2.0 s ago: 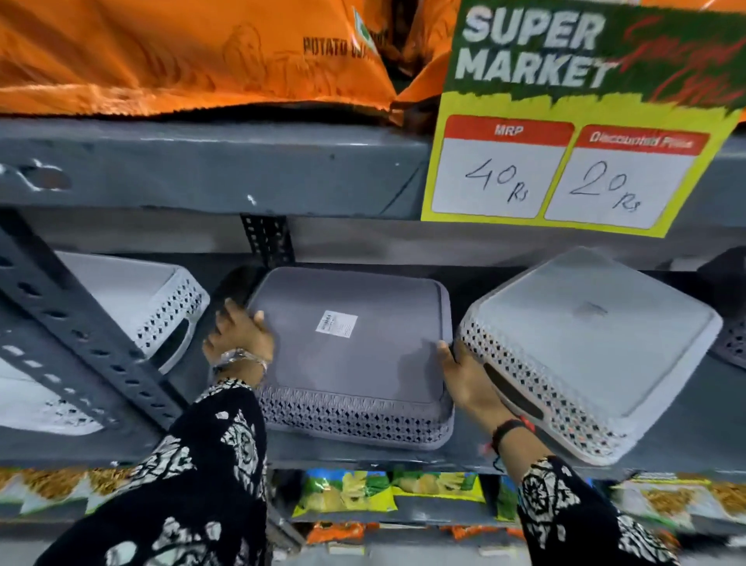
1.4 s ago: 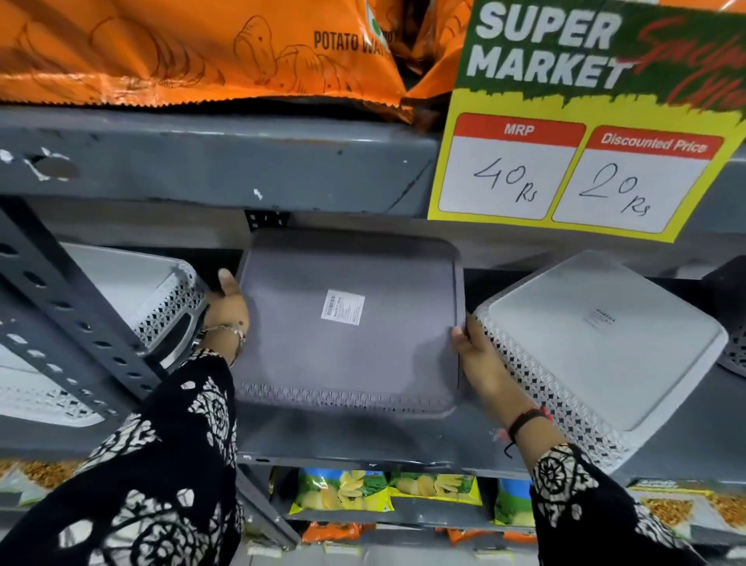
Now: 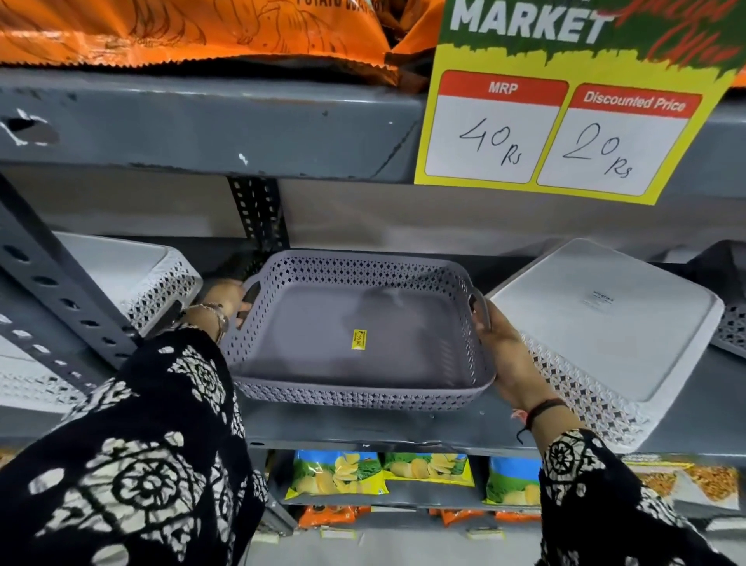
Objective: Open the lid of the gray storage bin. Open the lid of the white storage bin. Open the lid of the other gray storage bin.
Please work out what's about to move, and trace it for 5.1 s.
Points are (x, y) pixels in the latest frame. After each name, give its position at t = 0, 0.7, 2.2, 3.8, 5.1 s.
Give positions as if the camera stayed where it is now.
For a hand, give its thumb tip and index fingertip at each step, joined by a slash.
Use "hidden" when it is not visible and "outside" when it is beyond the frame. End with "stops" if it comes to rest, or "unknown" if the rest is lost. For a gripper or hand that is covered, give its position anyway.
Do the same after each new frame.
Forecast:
white perforated plastic basket: (600, 336) (600, 336) (659, 279) (614, 355) (595, 347)
gray perforated plastic basket: (725, 294) (725, 294) (725, 294) (725, 294) outside
left hand: (238, 292)/(256, 291) (263, 271)/(244, 281) (528, 213)/(499, 234) (510, 324)/(484, 301) outside/(727, 287)
right hand: (469, 334)/(463, 295) (494, 307)/(499, 284) outside/(721, 236) (731, 340)/(703, 324) outside

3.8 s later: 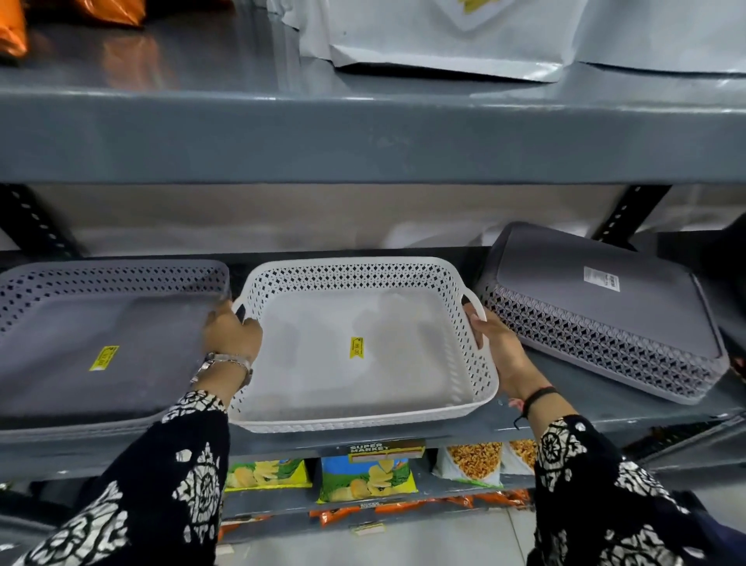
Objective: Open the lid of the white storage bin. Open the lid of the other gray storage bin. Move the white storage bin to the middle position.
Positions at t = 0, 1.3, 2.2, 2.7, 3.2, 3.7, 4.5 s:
gray perforated plastic basket: (600, 306) (528, 310) (536, 322) (541, 335) (581, 326) stops
left hand: (242, 323)/(230, 300) (512, 249)/(493, 267) (486, 284)/(481, 272) (488, 302)/(470, 280) (433, 284)/(424, 245) (234, 326)/(202, 303) (242, 323)/(224, 299)
right hand: (468, 320)/(454, 305) (706, 304)/(686, 292) (694, 307)/(677, 308) (695, 330)/(668, 314) (571, 279)/(568, 263) (480, 312)/(491, 283) (482, 320)/(477, 291)

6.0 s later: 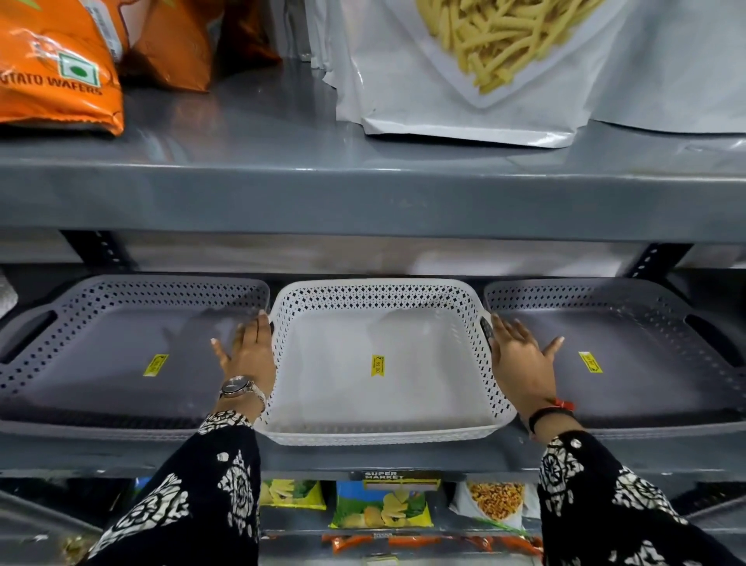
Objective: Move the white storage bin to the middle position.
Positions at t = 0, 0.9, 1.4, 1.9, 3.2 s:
left hand: (257, 351)/(254, 308) (276, 346)/(257, 316) (262, 358)/(257, 315) (256, 363)/(257, 315) (278, 345)/(260, 315)

